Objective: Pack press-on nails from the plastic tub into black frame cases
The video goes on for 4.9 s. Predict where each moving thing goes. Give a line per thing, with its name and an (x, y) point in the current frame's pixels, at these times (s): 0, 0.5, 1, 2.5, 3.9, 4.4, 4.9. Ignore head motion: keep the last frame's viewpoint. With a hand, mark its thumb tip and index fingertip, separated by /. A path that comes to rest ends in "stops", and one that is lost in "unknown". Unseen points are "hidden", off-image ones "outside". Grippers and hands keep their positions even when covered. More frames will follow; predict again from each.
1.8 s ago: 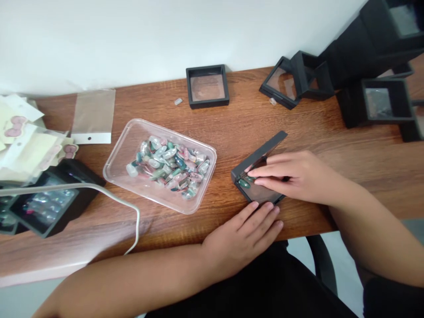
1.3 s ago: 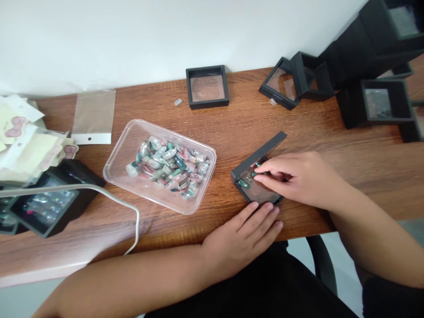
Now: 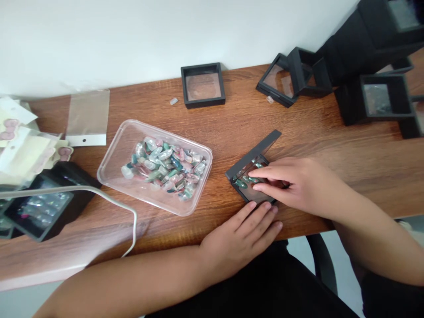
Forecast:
black hinged frame case: (255, 178) (255, 178) (255, 178) (255, 178) (253, 179) (236, 188) (234, 191)
green press-on nail: (252, 180) (251, 175) (244, 175) (251, 171) (248, 140) stops
small green press-on nail: (259, 165) (259, 165) (259, 165) (259, 165) (259, 165) (259, 165) (248, 179)
right hand: (260, 185)/(250, 177) (257, 178)/(258, 179) (249, 178)/(257, 182) (263, 173)/(253, 173) unknown

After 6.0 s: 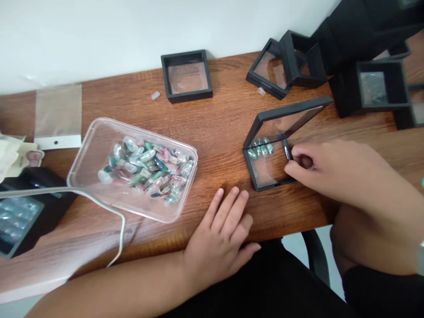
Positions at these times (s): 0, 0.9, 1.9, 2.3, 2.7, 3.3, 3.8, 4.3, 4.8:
black hinged frame case: (272, 152) (267, 149) (238, 139) (236, 138) (236, 137) (236, 139) (233, 145) (229, 152) (229, 151)
small green press-on nail: hidden hidden (256, 175) (254, 176) (252, 177) (258, 176) (268, 182) (269, 188) (273, 183)
left hand: (259, 245)/(248, 215) (257, 228)/(250, 183) (253, 222)/(244, 179) (253, 221)/(248, 182) (253, 222)/(254, 188) (254, 231)/(263, 206) (251, 223)/(248, 190) (252, 223)/(249, 192) (255, 226)/(249, 191)
right hand: (290, 163)/(312, 173) (284, 160)/(303, 168) (257, 182)/(284, 178) (258, 177)/(281, 176) (261, 174)/(283, 175) (261, 178)/(278, 176) (271, 183)/(291, 178) (278, 189)/(270, 189) (278, 183)/(275, 191)

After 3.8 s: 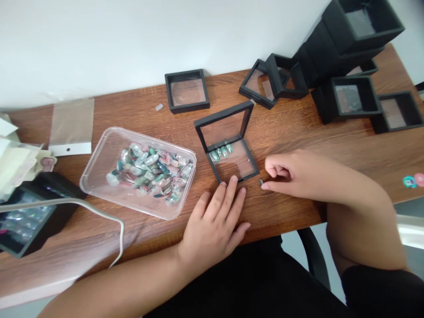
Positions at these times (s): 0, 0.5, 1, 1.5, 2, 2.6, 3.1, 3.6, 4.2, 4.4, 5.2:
black hinged frame case: (229, 150) (226, 156) (226, 155) (236, 161) (235, 161) (235, 161) (244, 160) (240, 161) (247, 161) stops
small green press-on nail: (262, 183) (263, 188) (267, 184) (249, 162) (243, 162) (240, 160) (244, 158) hidden hidden hidden hidden
left hand: (247, 222)/(244, 191) (248, 222)/(245, 192) (251, 225)/(245, 192) (243, 227)/(245, 204) (243, 227)/(245, 203) (244, 228)/(246, 203) (244, 229)/(249, 203) (247, 232)/(253, 202) (250, 234)/(253, 202) (250, 233)/(253, 202) (248, 229)/(251, 215)
right hand: (265, 184)/(283, 179) (271, 190)/(264, 190) (271, 184)/(268, 192) (258, 162)/(252, 168) (262, 158)/(250, 162) (251, 159)/(241, 163) (253, 157)/(250, 156) (230, 166)/(213, 166) (157, 154)/(162, 156) (155, 147)/(161, 151) (245, 188)/(239, 194)

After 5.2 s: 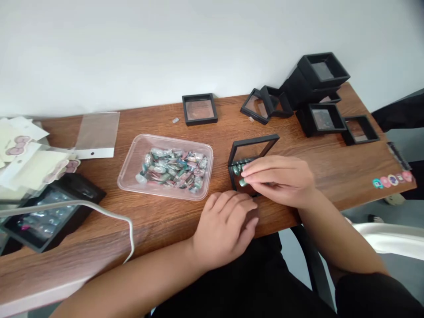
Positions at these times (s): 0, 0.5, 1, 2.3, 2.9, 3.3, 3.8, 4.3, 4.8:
wide green press-on nail: (243, 182) (246, 198) (250, 198) (250, 198) (248, 197) (249, 199) (251, 200) (245, 183) (241, 183)
left hand: (254, 220)/(256, 207) (243, 209)/(248, 192) (253, 209)/(250, 198) (254, 209)/(251, 197) (254, 210)/(252, 193) (256, 214)/(251, 199) (258, 215)/(256, 196) (266, 226)/(258, 223) (260, 231)/(260, 218)
right hand: (251, 181)/(248, 186) (255, 197)/(255, 202) (255, 196)/(252, 197) (256, 198)/(258, 200) (254, 200)/(251, 194) (257, 203)/(249, 196) (257, 202)/(251, 198) (253, 187)/(250, 186) (250, 184)/(243, 182)

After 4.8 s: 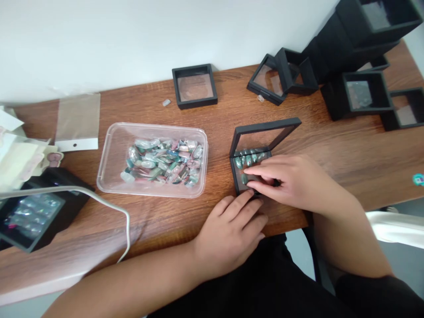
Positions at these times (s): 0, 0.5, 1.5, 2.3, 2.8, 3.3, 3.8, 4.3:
left hand: (264, 234)/(265, 219) (264, 241)/(269, 227) stops
right hand: (255, 181)/(247, 177) (259, 188)/(251, 182) (135, 142)/(145, 156) (152, 148)/(148, 152) (152, 166)/(149, 164) (154, 190)/(167, 178) (150, 196)/(170, 187) unknown

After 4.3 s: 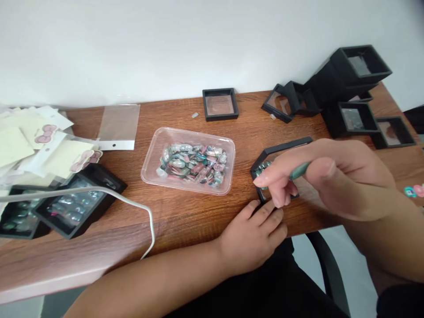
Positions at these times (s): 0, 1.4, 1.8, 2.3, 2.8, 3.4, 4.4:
long green press-on nail: (299, 170) (270, 172) (266, 176) hidden hidden hidden hidden
right hand: (313, 173)/(262, 191) (279, 180)/(270, 171) (276, 180)/(270, 177) (276, 192)/(276, 187) (282, 187)/(283, 189) (282, 183)/(289, 189) (277, 185)/(278, 190)

